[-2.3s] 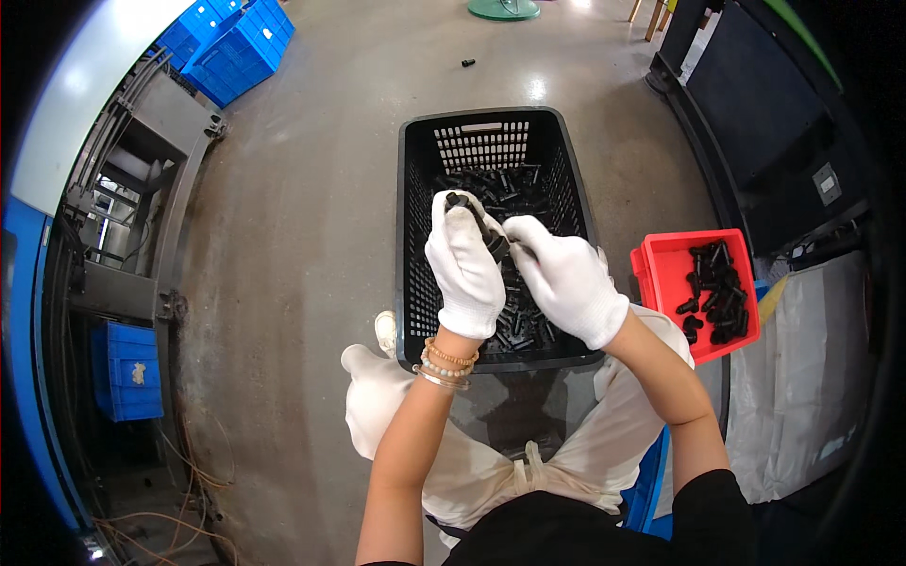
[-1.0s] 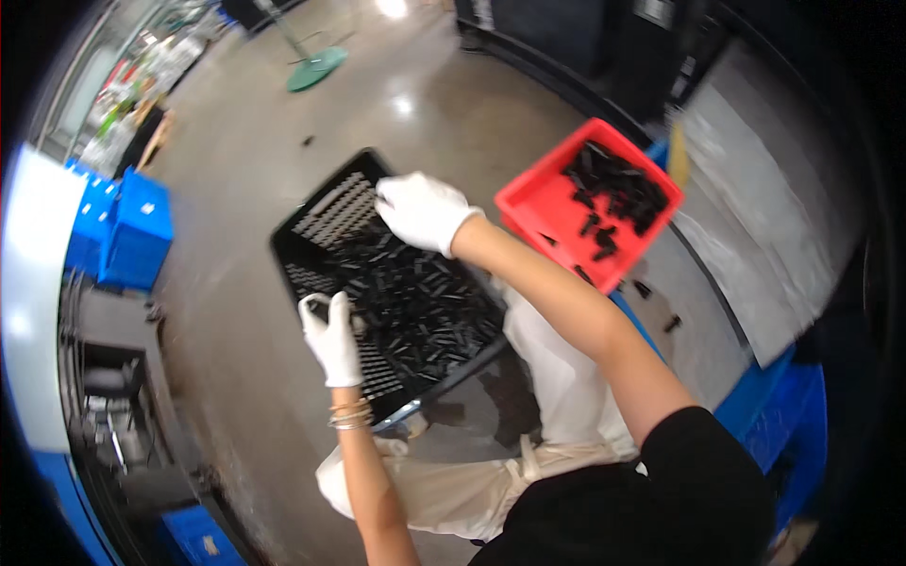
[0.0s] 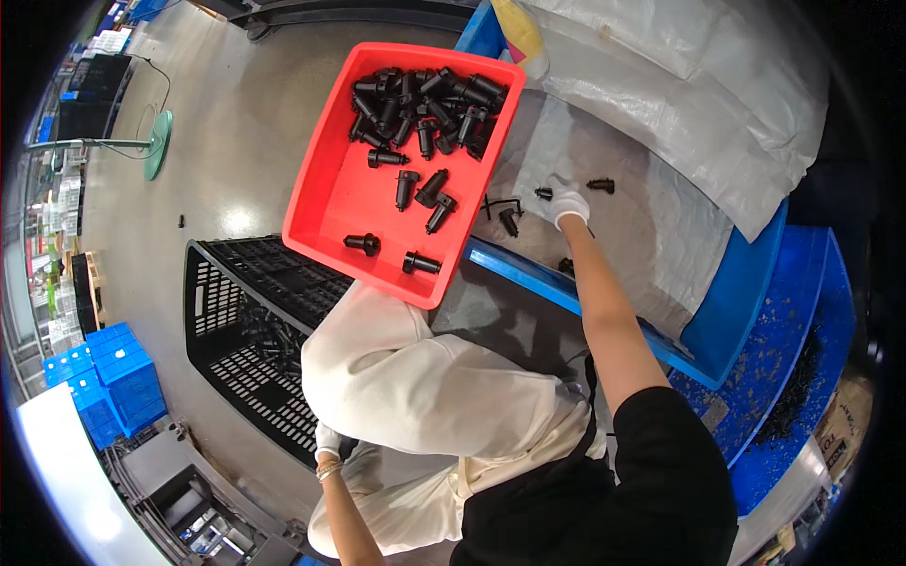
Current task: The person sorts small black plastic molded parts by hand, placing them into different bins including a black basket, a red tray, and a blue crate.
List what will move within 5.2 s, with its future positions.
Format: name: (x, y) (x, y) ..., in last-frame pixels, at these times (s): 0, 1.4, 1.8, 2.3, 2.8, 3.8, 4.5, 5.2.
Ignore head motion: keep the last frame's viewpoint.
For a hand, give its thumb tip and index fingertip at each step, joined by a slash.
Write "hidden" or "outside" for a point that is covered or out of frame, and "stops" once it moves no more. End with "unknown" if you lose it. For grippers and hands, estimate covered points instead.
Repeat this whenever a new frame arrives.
red-handled trimming knife: hidden hidden hidden hidden (608, 280) (530, 172) (286, 232) (240, 419)
handful of black plastic fittings: (552, 209) (552, 209) (552, 209) (552, 209) (588, 281) (471, 206) (230, 296) hidden
left hand: (343, 419)/(339, 410) (344, 403)/(346, 401) (338, 404)/(343, 398) (329, 433)/(329, 426) (329, 432)/(326, 424) (300, 415)/(297, 407) (264, 404)/(256, 384) (223, 427)/(196, 414)
right hand: (543, 203)/(554, 180) (821, 320)/(835, 314) (767, 255)/(770, 238) (560, 193)/(552, 175) (574, 268)/(576, 269) (513, 101)/(488, 122) (231, 231)/(246, 234) (203, 404)/(219, 420)

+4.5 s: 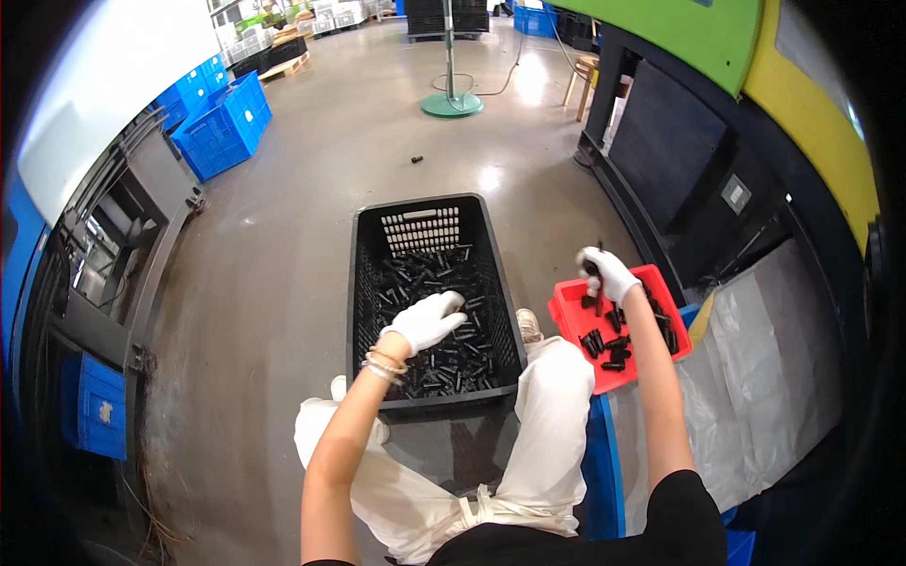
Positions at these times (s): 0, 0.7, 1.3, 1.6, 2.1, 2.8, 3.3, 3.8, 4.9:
red-handled trimming knife: (599, 293) (453, 302) (455, 288) (432, 303) (435, 278) (418, 290) (511, 302) (587, 273) hidden
black plastic elbow fitting: hidden (421, 271) (427, 287) (428, 312) (395, 294) (385, 272) (396, 283) hidden hidden
black plastic elbow fitting: hidden (576, 295) (576, 295) (576, 295) (576, 295) (576, 295) (576, 295) (576, 295) (517, 277)
left hand: (463, 318)/(457, 304) (423, 284)/(410, 248) (422, 292)/(416, 263) (408, 291)/(418, 288) (378, 272)/(394, 284) (389, 265)/(399, 276) (389, 269)/(400, 279) (430, 289)/(424, 288) (452, 279)/(445, 282)
right hand: (582, 257)/(581, 267) (430, 256)/(435, 279) (427, 272)/(431, 283) (417, 309)/(417, 296) (429, 286)/(422, 269) (428, 301)/(418, 277) (449, 291)/(448, 279) (583, 276)/(588, 273) (522, 280)/(514, 279)

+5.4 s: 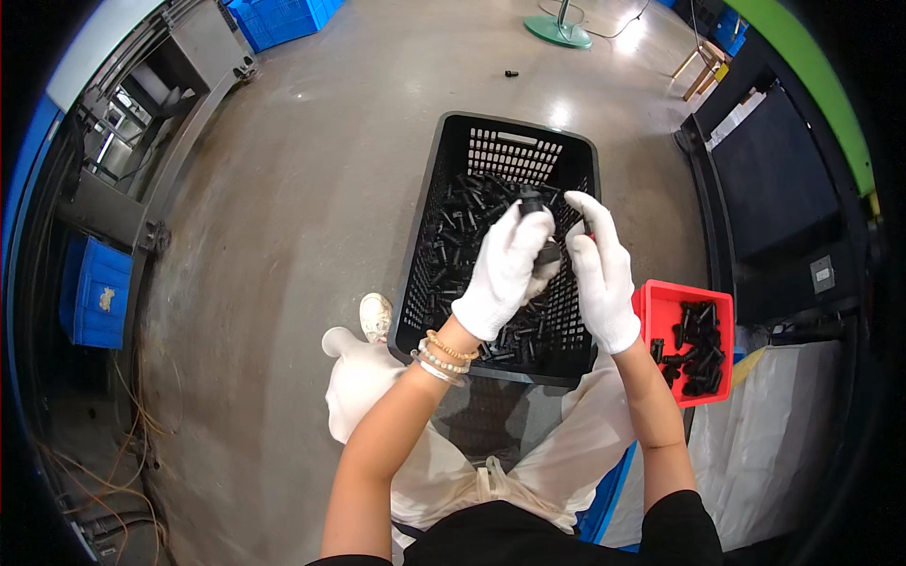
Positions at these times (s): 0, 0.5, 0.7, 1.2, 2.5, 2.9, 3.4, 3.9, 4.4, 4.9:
red-handled trimming knife: hidden (548, 246) (546, 247) hidden (629, 319) (639, 297) (649, 271) (659, 246) (569, 214) (526, 252)
black plastic elbow fitting: (538, 225) (523, 207) (519, 206) (554, 237) (538, 230) hidden hidden hidden hidden hidden
black plastic elbow fitting: (657, 350) (657, 350) (657, 350) (657, 350) (657, 350) (654, 349) (651, 349) (638, 261) (525, 247) (492, 212)
left hand: (540, 216)/(549, 235) (531, 213)/(516, 204) (528, 216)/(509, 210) (541, 225)/(539, 231) (530, 225)/(532, 237) (522, 285)/(518, 273) (504, 320)/(502, 305) (562, 275)/(559, 270) (503, 205)/(524, 236) (497, 206)/(499, 222)
right hand: (574, 238)/(570, 203) (552, 267)/(557, 232) (554, 268)/(555, 233) (551, 267)/(552, 250) (551, 269)/(551, 240) (630, 261)/(628, 260) (654, 350)/(661, 348) (641, 261)/(635, 262) (561, 228)/(556, 197) (543, 268)/(540, 255)

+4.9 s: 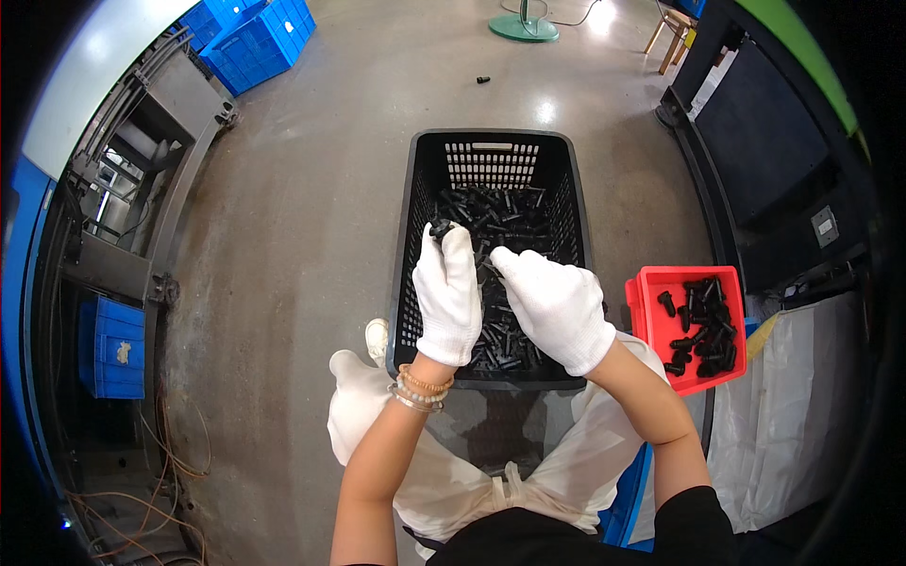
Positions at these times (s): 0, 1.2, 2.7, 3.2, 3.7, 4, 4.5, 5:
red-handled trimming knife: (493, 267) hidden (499, 272) (506, 273) (594, 315) hidden hidden hidden
black plastic elbow fitting: (667, 301) (667, 301) (472, 233) (468, 241) (466, 261) (483, 255) hidden hidden
black plastic elbow fitting: hidden hidden hidden hidden hidden hidden (681, 313) (669, 252)
left hand: (454, 228)/(464, 240) (510, 294)/(507, 290) (483, 241)/(494, 253) (482, 237)/(479, 245) (497, 259)/(498, 265) (517, 267)/(507, 269) (526, 308)/(518, 305) (552, 296)/(547, 275)
right hand: (512, 280)/(506, 268) (666, 316)/(675, 310) (512, 276)/(507, 264) (509, 287)/(513, 274) (514, 287)/(517, 286) (565, 263)/(564, 264) (680, 321)/(692, 315) (667, 252)/(670, 255)

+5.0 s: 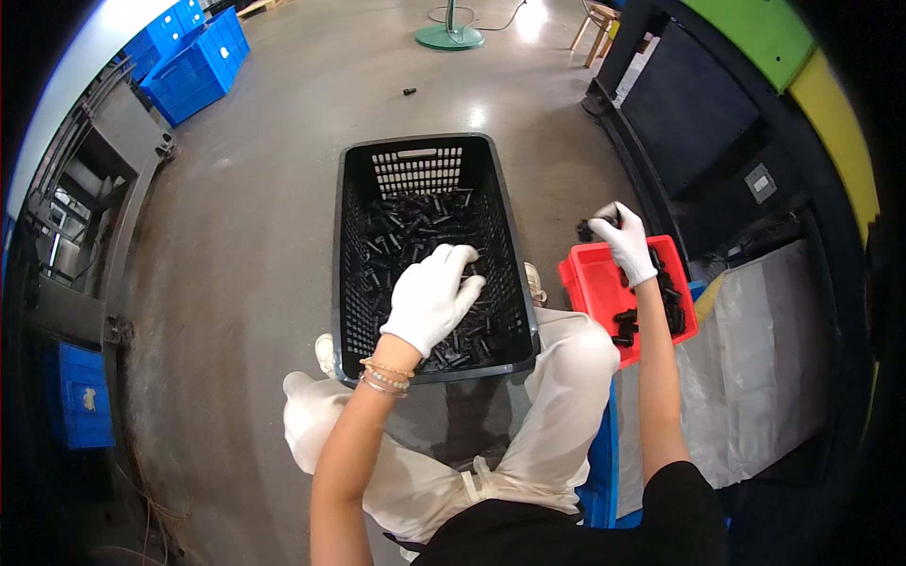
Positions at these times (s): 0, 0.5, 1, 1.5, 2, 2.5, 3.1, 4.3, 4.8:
red-handled trimming knife: hidden (481, 215) (437, 260) (439, 264) hidden hidden (465, 226) (438, 267) (471, 274)
black plastic elbow fitting: (595, 226) (440, 243) (391, 231) (395, 237) (447, 283) hidden hidden hidden hidden
black plastic elbow fitting: hidden hidden hidden hidden hidden (630, 293) (440, 234) (422, 255) (423, 265)
left hand: (479, 279)/(472, 260) (449, 237)/(460, 250) (403, 223)/(418, 243) (411, 229)/(420, 247) (457, 289)/(448, 284) (464, 311)/(454, 305) (423, 224)/(453, 243) (410, 240)/(408, 242) (435, 265)/(429, 273)
right hand: (593, 226)/(597, 229) (462, 216)/(464, 195) (447, 273)/(451, 265) (450, 270)/(456, 264) (577, 239)/(579, 239) (627, 298)/(631, 294) (440, 236)/(440, 229) (443, 272)/(448, 267) (488, 265)/(486, 265)

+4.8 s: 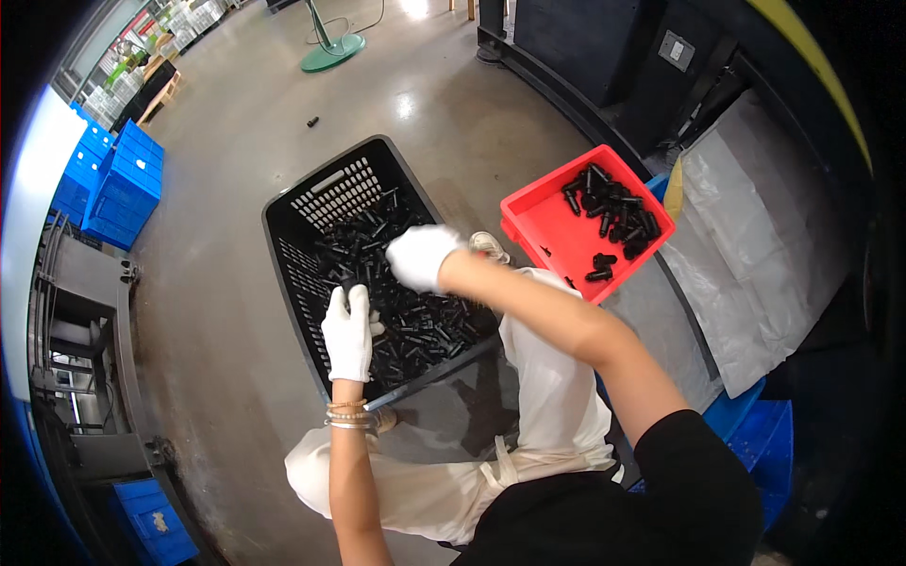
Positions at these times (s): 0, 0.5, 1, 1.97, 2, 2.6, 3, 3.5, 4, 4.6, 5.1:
red-handled trimming knife: (386, 284) (417, 278) (454, 272) (361, 285) (361, 285) hidden hidden hidden hidden (360, 285) hidden
black plastic elbow fitting: (548, 252) (546, 242) (374, 238) (292, 286) (294, 286) (323, 286) hidden hidden hidden hidden hidden
black plastic elbow fitting: hidden hidden hidden (588, 267) (588, 267) (588, 267) (604, 258) (494, 202) (298, 299) (285, 282) (320, 278)
left hand: (358, 287)/(361, 296) (399, 320)/(386, 312) (367, 266)/(352, 243) (318, 274)/(323, 275) (319, 274)/(324, 275) (353, 275)/(349, 279) (385, 305)/(376, 305) (398, 286)/(389, 285) (311, 269)/(340, 281) (318, 265)/(323, 271) (339, 266)/(355, 279)
right hand: (414, 262)/(417, 262) (545, 247)/(552, 240) (404, 210)/(399, 241) (368, 294)/(365, 279) (368, 294)/(365, 279) (415, 230)/(425, 226) (606, 245)/(605, 241) (513, 207)/(513, 203) (349, 262)/(347, 256) (368, 288)/(374, 282) (394, 257)/(403, 255)

